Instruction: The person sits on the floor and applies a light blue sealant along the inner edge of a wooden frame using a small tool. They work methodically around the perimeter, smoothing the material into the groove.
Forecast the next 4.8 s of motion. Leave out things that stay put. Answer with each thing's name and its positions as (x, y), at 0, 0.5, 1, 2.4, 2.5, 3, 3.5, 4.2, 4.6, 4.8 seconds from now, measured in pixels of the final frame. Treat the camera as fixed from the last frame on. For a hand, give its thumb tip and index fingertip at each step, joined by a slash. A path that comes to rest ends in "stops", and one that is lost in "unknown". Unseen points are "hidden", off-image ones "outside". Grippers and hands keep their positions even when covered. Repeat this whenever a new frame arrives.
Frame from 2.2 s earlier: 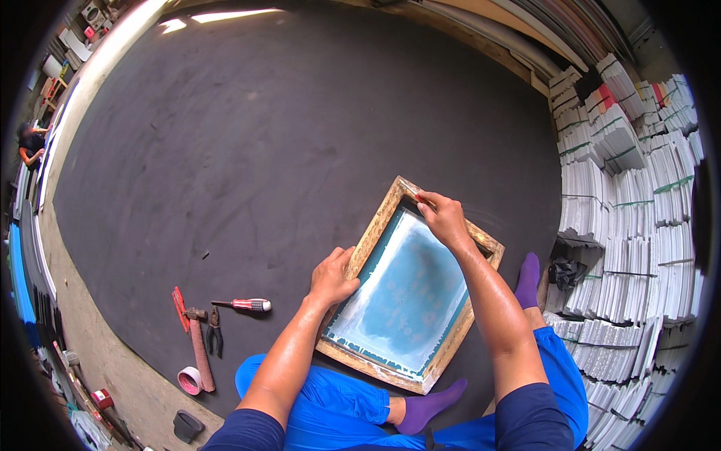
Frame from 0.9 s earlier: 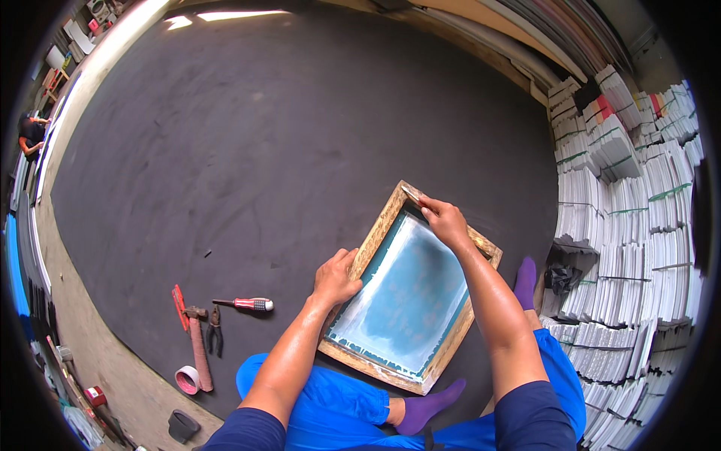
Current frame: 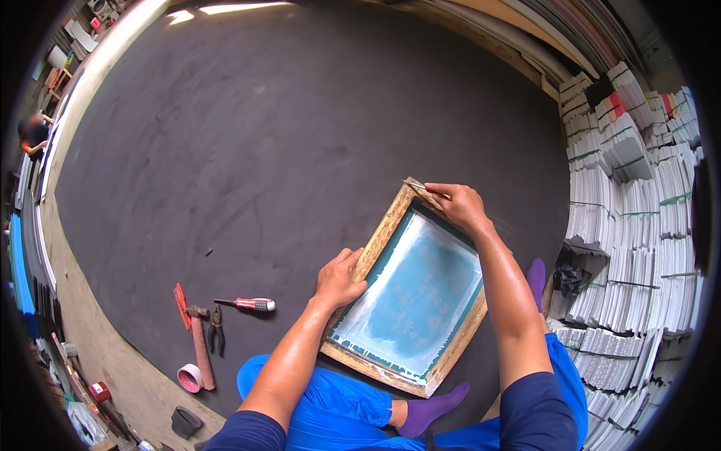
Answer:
small red-handled blade tool: (430, 193) (433, 201) (440, 203) (431, 213) (429, 212) (430, 212) (428, 212) (438, 211) stops
right hand: (433, 194)/(429, 185) (436, 201)/(433, 191) (433, 201)/(429, 192) (430, 215)/(430, 205) (428, 217)/(429, 206) (428, 210)/(429, 204) stops

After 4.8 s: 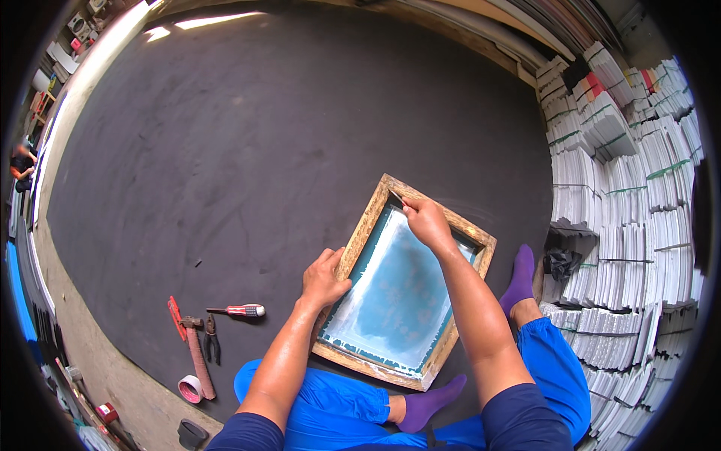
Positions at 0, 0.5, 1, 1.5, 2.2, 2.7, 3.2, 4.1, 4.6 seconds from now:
wooden screen frame with blue mesh: (401, 283) (402, 283) (402, 284) (406, 287) (406, 291) (414, 294) (414, 294) (414, 294) (408, 294)
small red-handled blade tool: (402, 203) (397, 201) (429, 225) (498, 267) (417, 296) stops
black plastic bag: (561, 263) (561, 263) (561, 263) (561, 263) (561, 263) (561, 265) (571, 238) (285, 277) (264, 275)
left hand: (347, 280)/(344, 248) (347, 279)/(344, 248) (348, 279)/(344, 249) (335, 296)/(322, 269) (356, 292)/(339, 273) (448, 292)/(443, 275) (470, 276)/(459, 257) (287, 277)/(280, 267) (334, 314)/(312, 301)
right hand: (406, 206)/(405, 198) (400, 216)/(401, 203) (426, 231)/(431, 221) (481, 266)/(487, 259) (438, 267)/(445, 257) (536, 255)/(544, 252) (527, 241)/(542, 231) (334, 320)/(326, 302) (424, 273)/(449, 257)

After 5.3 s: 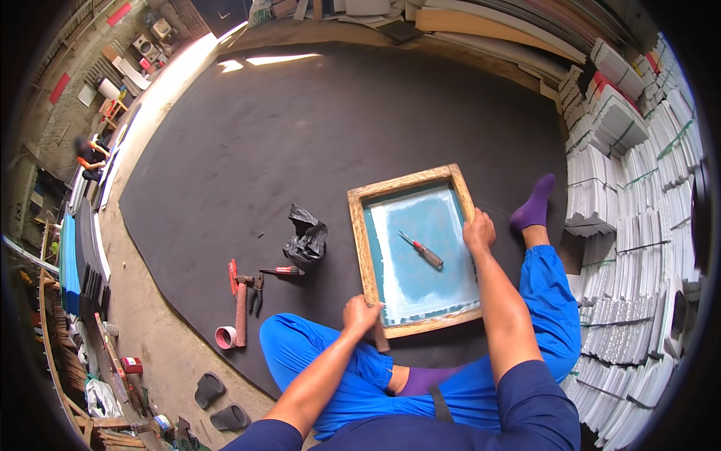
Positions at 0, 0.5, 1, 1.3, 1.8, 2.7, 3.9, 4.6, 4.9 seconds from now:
wooden screen frame with blue mesh: (417, 251) (415, 238) (418, 231) (415, 223) (408, 215) (414, 212) stops
black plastic bag: (305, 238) (305, 238) (305, 238) (305, 238) (305, 238) (318, 253) (296, 223) (297, 201) (297, 201)
hammer with reddish handle: (241, 309) (241, 309) (241, 309) (241, 309) (241, 309) (241, 309) (241, 309) (244, 302) (255, 279)
black pliers: (257, 294) (257, 294) (257, 294) (257, 294) (257, 294) (257, 294) (257, 294) (264, 304) (281, 266)
left hand: (383, 305)/(369, 304) (375, 294)/(384, 267) (402, 289)/(400, 270) (424, 288)/(417, 266) (411, 277)/(401, 262) (323, 259)/(309, 269) (294, 246)/(278, 241) (258, 297)/(246, 295) (264, 271)/(256, 271)
right hand: (467, 223)/(475, 209) (464, 246)/(484, 229) (480, 247)/(501, 229) (476, 230)/(491, 211) (476, 235)/(484, 217) (334, 232)/(330, 226) (328, 216)/(332, 190) (265, 304)/(270, 292) (282, 293)/(282, 278)

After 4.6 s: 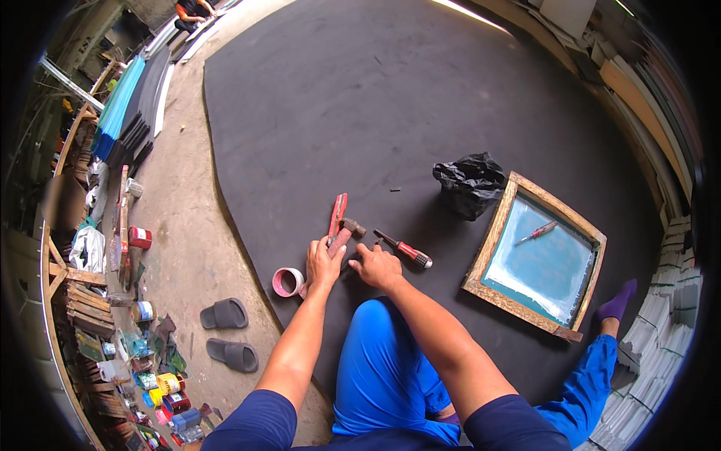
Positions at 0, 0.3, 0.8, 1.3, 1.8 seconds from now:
hammer with reddish handle: (330, 250) (358, 233) (369, 227) stops
black pliers: (354, 265) (398, 235) (413, 263) (450, 278) (474, 305)
roll of tape: (287, 282) (287, 282) (295, 276) (377, 220) (419, 211)
left hand: (342, 247)/(328, 237) (366, 224)/(356, 219) (312, 268)/(296, 261) (381, 231)/(380, 227) (448, 254)/(442, 237)
right hand: (351, 263)/(360, 250) (376, 260)/(385, 245) (416, 278)/(423, 262) (436, 281)/(446, 274) (469, 293)/(470, 291)

